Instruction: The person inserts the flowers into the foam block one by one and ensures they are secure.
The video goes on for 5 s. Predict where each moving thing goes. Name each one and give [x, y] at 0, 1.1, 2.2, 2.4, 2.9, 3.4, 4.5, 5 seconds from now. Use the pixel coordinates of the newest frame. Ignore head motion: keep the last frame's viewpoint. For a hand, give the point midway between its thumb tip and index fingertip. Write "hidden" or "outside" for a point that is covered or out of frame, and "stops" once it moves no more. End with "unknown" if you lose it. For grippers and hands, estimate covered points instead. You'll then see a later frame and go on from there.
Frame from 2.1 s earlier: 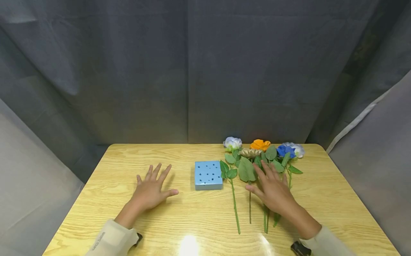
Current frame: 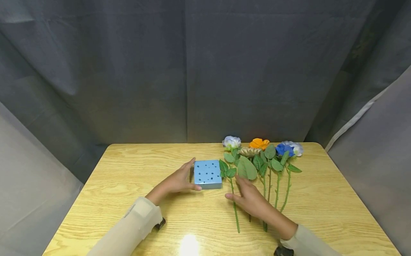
white-lavender rose with green stem: [229, 169] [229, 169] [229, 167] [230, 165] [229, 162] [228, 152] [215, 122] [212, 116]
right hand: [237, 181] [237, 190] [236, 190] [236, 187] [236, 182] [233, 177] [217, 155] [213, 147]

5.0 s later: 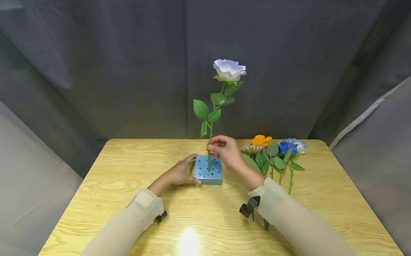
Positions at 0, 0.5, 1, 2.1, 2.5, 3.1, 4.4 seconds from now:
white-lavender rose with green stem: [213, 112] [210, 109] [206, 107] [202, 115] [201, 115] [201, 117] [201, 121]
right hand: [214, 145] [211, 140] [207, 138] [204, 143] [204, 143] [203, 144] [204, 148]

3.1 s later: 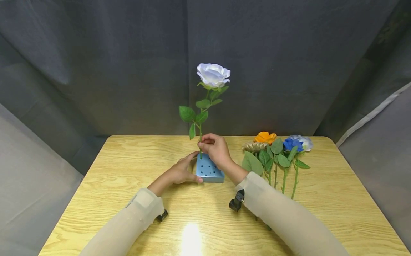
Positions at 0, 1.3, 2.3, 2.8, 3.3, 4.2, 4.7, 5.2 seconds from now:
right hand: [205, 142] [205, 146] [204, 147] [206, 147] [211, 149] [220, 154] [227, 159] [236, 164]

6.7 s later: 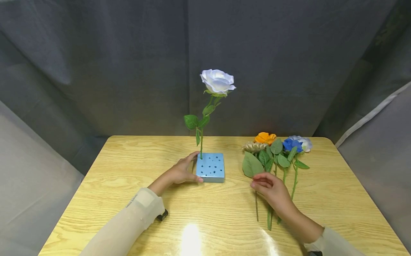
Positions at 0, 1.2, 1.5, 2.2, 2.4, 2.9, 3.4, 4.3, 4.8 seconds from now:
beige sunflower with broad leaves: [254, 170] [253, 171] [253, 171] [253, 170] [253, 170] [252, 170] [251, 168] [249, 163] [244, 156]
right hand: [256, 179] [260, 183] [260, 184] [261, 185] [261, 185] [260, 182] [258, 179] [254, 174] [247, 169]

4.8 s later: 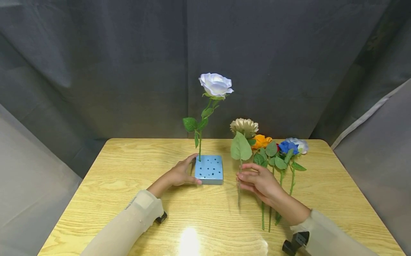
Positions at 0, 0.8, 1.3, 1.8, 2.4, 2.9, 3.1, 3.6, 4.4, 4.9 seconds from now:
beige sunflower with broad leaves: [241, 157] [232, 142] [223, 135] [219, 129] [216, 127] [216, 130] [216, 132] stops
right hand: [245, 170] [234, 159] [225, 151] [221, 144] [219, 141] [218, 144] [218, 145] [217, 148] stops

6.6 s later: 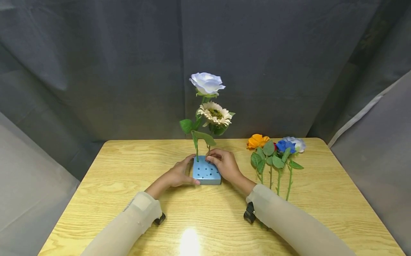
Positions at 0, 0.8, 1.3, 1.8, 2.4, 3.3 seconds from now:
right hand: [212, 156] [217, 155] [222, 158] [229, 162] [239, 169] [257, 177]

